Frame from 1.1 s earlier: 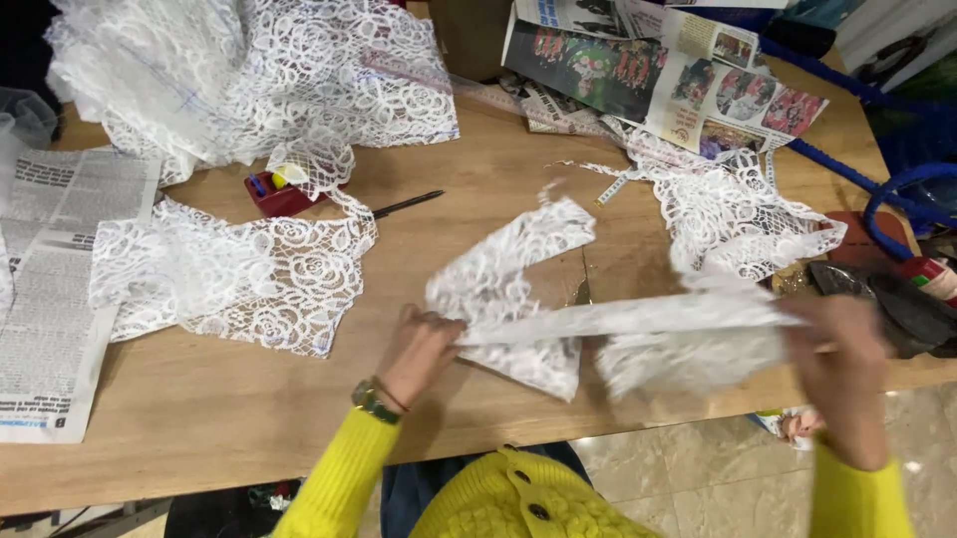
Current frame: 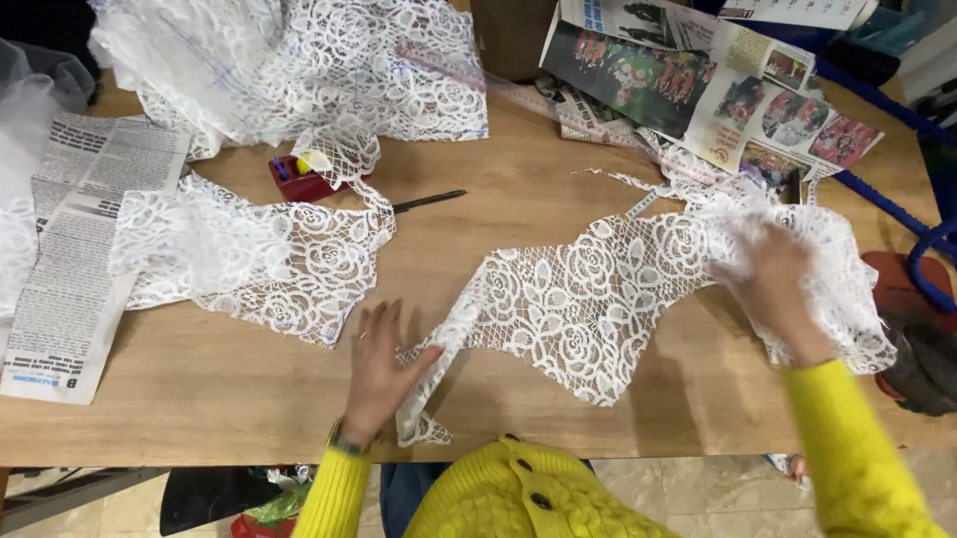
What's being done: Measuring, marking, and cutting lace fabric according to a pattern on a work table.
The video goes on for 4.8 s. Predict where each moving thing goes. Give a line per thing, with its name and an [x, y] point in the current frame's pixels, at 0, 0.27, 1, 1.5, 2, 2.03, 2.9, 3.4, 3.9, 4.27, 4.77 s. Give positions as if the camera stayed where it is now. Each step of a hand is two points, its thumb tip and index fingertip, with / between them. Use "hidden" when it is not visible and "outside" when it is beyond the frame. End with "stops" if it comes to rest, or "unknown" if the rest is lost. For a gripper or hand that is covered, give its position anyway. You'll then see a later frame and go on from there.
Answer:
long white lace piece with curved neckline: [598, 296] [582, 296] [570, 314] [545, 321] [524, 322] [526, 322] [558, 270] [563, 301] stops
left hand: [445, 352]/[406, 300] [450, 393]/[410, 346] [381, 381]/[379, 401] [351, 398]/[327, 347] [348, 361]/[335, 347] [348, 358]/[335, 347] [345, 309]/[340, 302] [361, 351]/[362, 351] [358, 355]/[371, 356] [318, 358]/[321, 347] [237, 307]/[220, 311]
right hand: [719, 262]/[734, 215] [584, 343]/[580, 301] [588, 368]/[594, 331] [593, 361]/[589, 345] [556, 328]/[556, 313] [557, 320]/[556, 304] [690, 225]/[696, 215] [660, 346]/[659, 335] [658, 359]/[664, 337] [653, 372]/[685, 350] [368, 343]/[368, 322]

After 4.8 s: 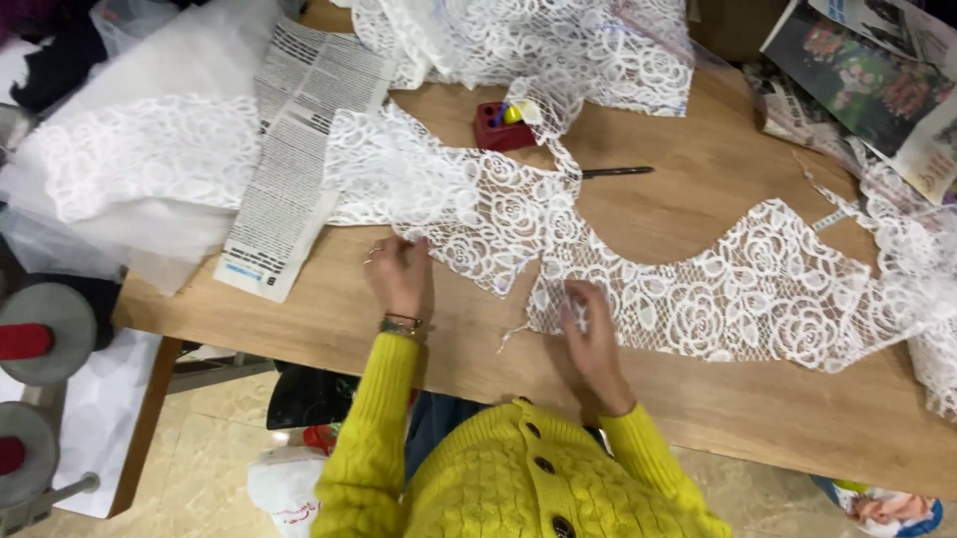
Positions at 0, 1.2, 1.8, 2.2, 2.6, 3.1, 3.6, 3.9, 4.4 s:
shorter white lace panel with tulle: [441, 197] [163, 159] [266, 168] stops
small newspaper pattern piece: [875, 21] [875, 21] [875, 21] [875, 21] [875, 21] [875, 21] [875, 21] outside [763, 159]
left hand: [429, 242]/[411, 242] [138, 199]/[121, 186] [411, 269]/[378, 247] [506, 331]/[477, 292] [576, 351]/[544, 307] [653, 362]/[642, 316] [658, 353]/[647, 310] [662, 349]/[649, 310] [650, 342]/[639, 312]
right hand: [560, 302]/[563, 282] [473, 321]/[461, 320] [483, 324]/[471, 320] [532, 348]/[515, 346] [681, 354]/[654, 346] [874, 210]/[880, 179] [859, 96]/[858, 95] [872, 59]/[884, 36] [716, 238]/[723, 206]

